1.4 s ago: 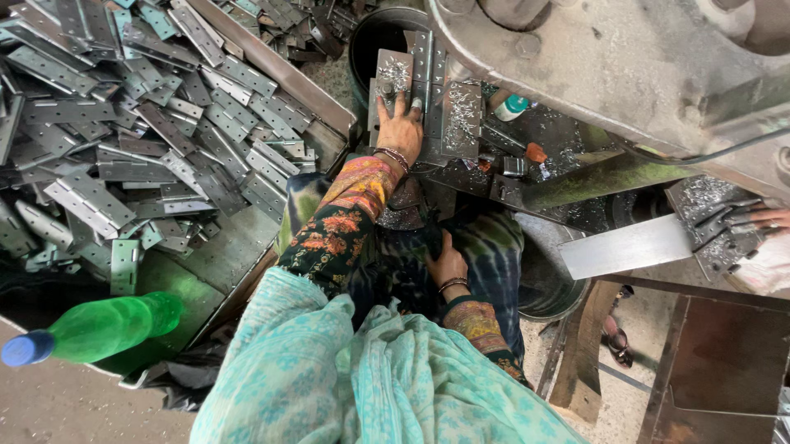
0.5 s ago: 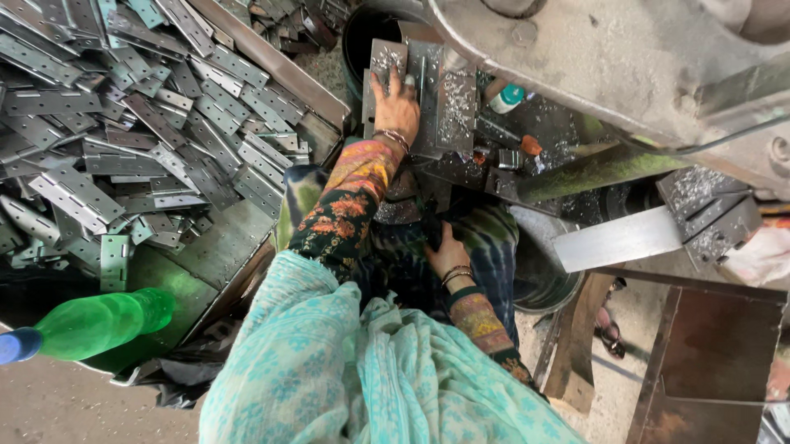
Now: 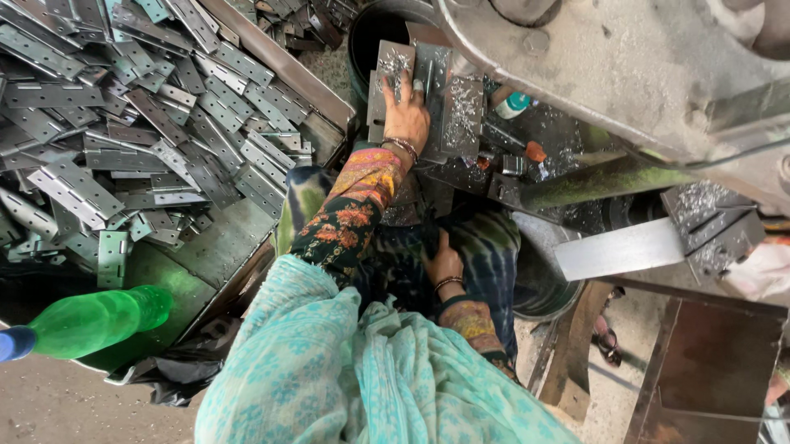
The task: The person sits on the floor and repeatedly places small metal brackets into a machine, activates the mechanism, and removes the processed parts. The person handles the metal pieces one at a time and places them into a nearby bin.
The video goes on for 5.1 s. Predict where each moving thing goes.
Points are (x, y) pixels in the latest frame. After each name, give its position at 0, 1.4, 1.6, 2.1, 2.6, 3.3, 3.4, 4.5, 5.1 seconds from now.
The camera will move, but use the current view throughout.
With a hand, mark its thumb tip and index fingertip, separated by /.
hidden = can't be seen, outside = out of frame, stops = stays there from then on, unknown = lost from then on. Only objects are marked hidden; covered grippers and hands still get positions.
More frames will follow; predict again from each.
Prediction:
steel hinge with holes: (428, 83) (419, 97) (412, 129) (431, 132) (439, 133) (423, 116) (423, 114) (428, 88) (430, 81)
black machine lever handle: (430, 239) (435, 226) (436, 226) (450, 207) (447, 204) (442, 199) (443, 222) (431, 233) (434, 238)
left hand: (421, 120)/(417, 109) (407, 133)/(407, 119) (413, 161)/(408, 150) (409, 150)/(418, 133) (410, 130)/(406, 111) (423, 155)/(412, 144) (424, 140)/(415, 131) (416, 126)/(419, 108) (419, 116)/(418, 104)
right hand: (422, 248)/(442, 225) (431, 244)/(451, 218) (430, 243)/(452, 216) (438, 207)/(461, 191) (461, 158)/(468, 143) (437, 206)/(445, 180) (433, 235)/(448, 203) (421, 244)/(442, 222) (425, 249)/(445, 224)

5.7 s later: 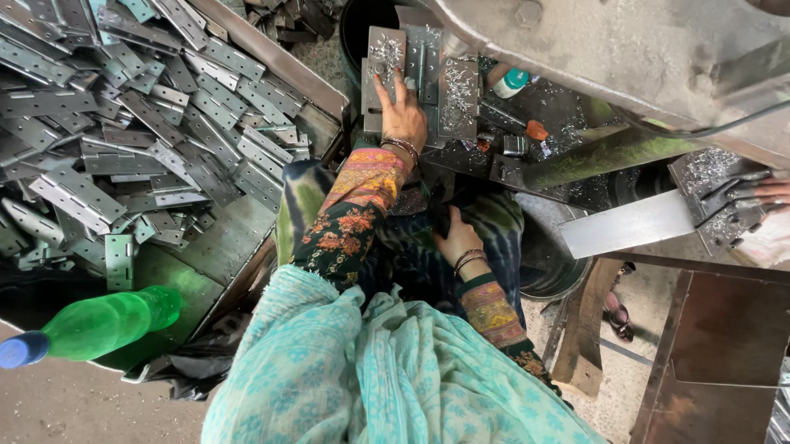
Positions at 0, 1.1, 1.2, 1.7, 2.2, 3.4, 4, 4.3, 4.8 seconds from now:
steel hinge with holes: (422, 67) (422, 54) (424, 47) (417, 38) stops
steel hinge with holes: hidden hidden hidden hidden (260, 131) (413, 91) (415, 83) (416, 80) (419, 75)
left hand: (415, 126)/(405, 113) (417, 104)/(416, 84) (408, 119)/(416, 102) (278, 144)/(264, 121) (284, 150)/(259, 130) (414, 142)/(419, 122) (407, 136)/(421, 115) (406, 136)/(418, 123) (410, 127)/(423, 114)
right hand: (433, 234)/(452, 206) (423, 235)/(443, 211) (424, 233)/(443, 208) (425, 225)/(445, 193) (428, 222)/(446, 191) (430, 226)/(449, 195) (431, 225)/(452, 192) (432, 226)/(453, 193) (419, 233)/(440, 206)

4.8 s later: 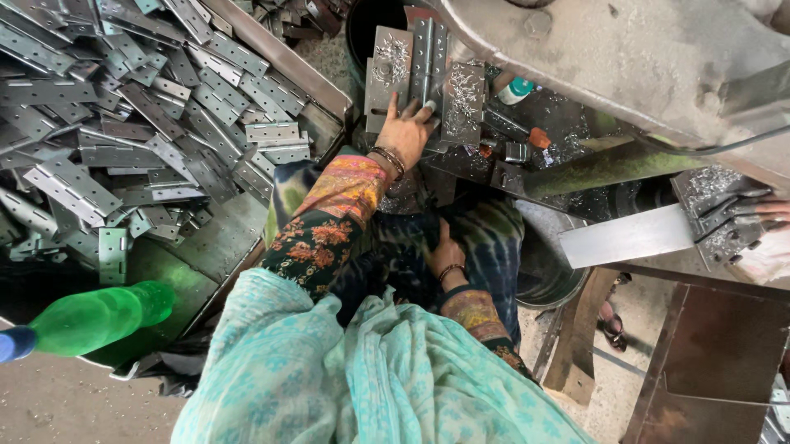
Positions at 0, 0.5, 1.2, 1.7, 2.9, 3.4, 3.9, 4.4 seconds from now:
steel hinge with holes: (427, 84) (429, 63) (426, 71) (425, 62) (427, 108) (427, 122) (464, 120) (425, 107)
black machine lever handle: (431, 232) (443, 224) (442, 226) (435, 226) (446, 216) (450, 212) hidden hidden
left hand: (416, 136)/(429, 123) (417, 111)/(421, 95) (413, 101)/(410, 101) (416, 107)/(417, 86) (414, 149)/(413, 140) (424, 138)/(426, 121) (438, 111)/(438, 98) (423, 143)/(417, 118)
right hand: (419, 242)/(441, 216) (434, 237)/(453, 209) (435, 238)/(452, 209) (426, 234)/(448, 207) (437, 229)/(458, 200) (437, 214)/(459, 192) (475, 134)/(486, 121) (430, 166)/(435, 128)

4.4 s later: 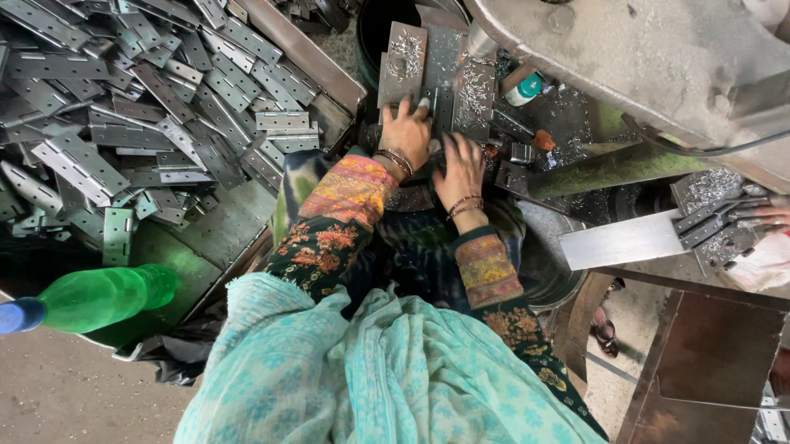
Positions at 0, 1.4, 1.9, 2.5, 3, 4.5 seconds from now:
steel hinge with holes: (436, 111) (440, 78) (441, 70) (442, 69) (442, 66) (440, 51)
left hand: (432, 147)/(427, 122) (431, 114)/(429, 103) (433, 109)/(429, 103) (434, 126)/(430, 111) (429, 129)/(430, 116) (269, 175)/(253, 156)
right hand: (437, 170)/(445, 133) (429, 238)/(451, 214) (428, 242)/(451, 218) (431, 237)/(454, 212) (439, 235)/(458, 209) (433, 229)/(455, 199)

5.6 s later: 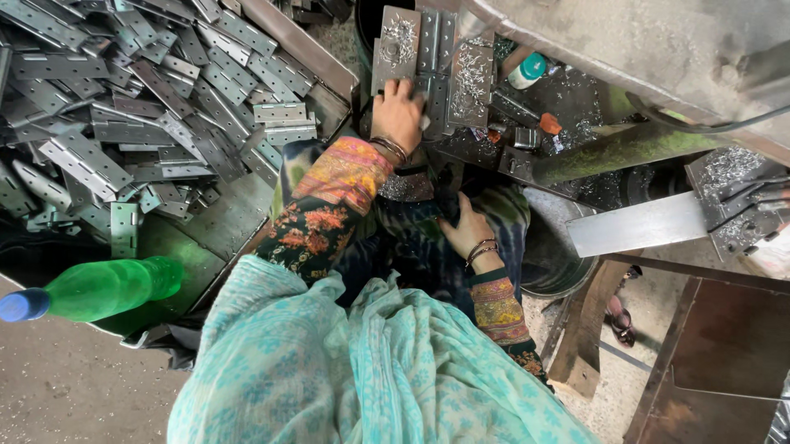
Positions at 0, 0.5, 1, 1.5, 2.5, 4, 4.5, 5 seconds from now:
steel hinge with holes: (431, 104) (434, 86) (434, 68) (434, 66) (433, 53) (434, 45) (424, 110) (434, 123)
black machine lever handle: (449, 208) (447, 212) (445, 218) (437, 223) (442, 220) (439, 220) (444, 212) (450, 201)
left hand: (417, 122)/(417, 104) (426, 120)/(420, 107) (427, 116)/(424, 99) (428, 113)/(424, 96) (430, 104)/(425, 88) (427, 90)/(422, 76) (418, 140)/(415, 127) (422, 137)/(427, 122)
right hand: (439, 223)/(462, 191) (437, 225)/(459, 197) (436, 226)/(456, 203) (425, 226)/(446, 206) (432, 228)/(455, 200) (430, 231)/(452, 204) (434, 225)/(456, 199) (440, 203)/(460, 184)

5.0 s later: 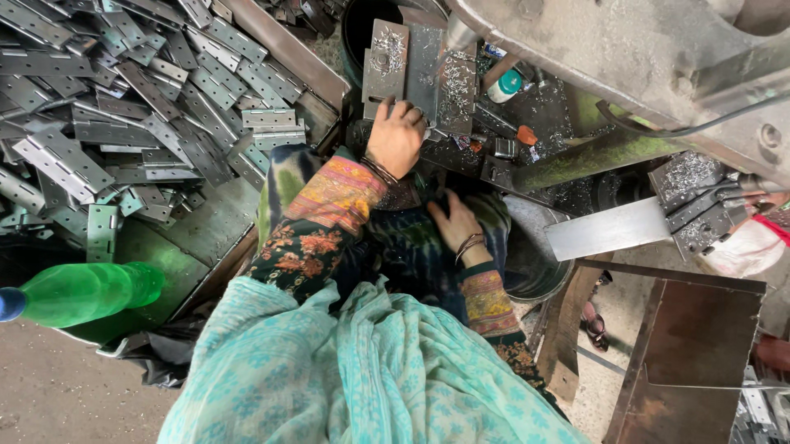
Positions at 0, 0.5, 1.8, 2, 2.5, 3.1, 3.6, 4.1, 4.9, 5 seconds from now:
steel hinge with holes: (426, 126) (443, 115) (421, 85) (423, 80) (422, 64) (425, 63) (425, 56) (418, 49) stops
steel hinge with holes: hidden hidden hidden hidden hidden hidden hidden hidden (251, 138) (260, 110)
black machine lever handle: (439, 203) hidden (434, 216) (425, 226) (435, 214) (435, 218) (429, 225) (429, 212) stops
left hand: (415, 139)/(419, 125) (407, 108)/(404, 71) (416, 114)/(416, 99) (416, 110)/(416, 97) (415, 101)/(410, 96) (418, 113)/(416, 92) (417, 110)/(416, 88) (285, 117)/(275, 99) (236, 149)/(196, 126) (244, 126)/(202, 94)
right hand: (430, 204)/(449, 187) (452, 135)/(462, 117) (427, 230)/(446, 205) (415, 234)/(437, 210) (428, 226)/(447, 200) (425, 230)/(445, 202) (418, 232)/(438, 211) (419, 225)/(440, 197) stops

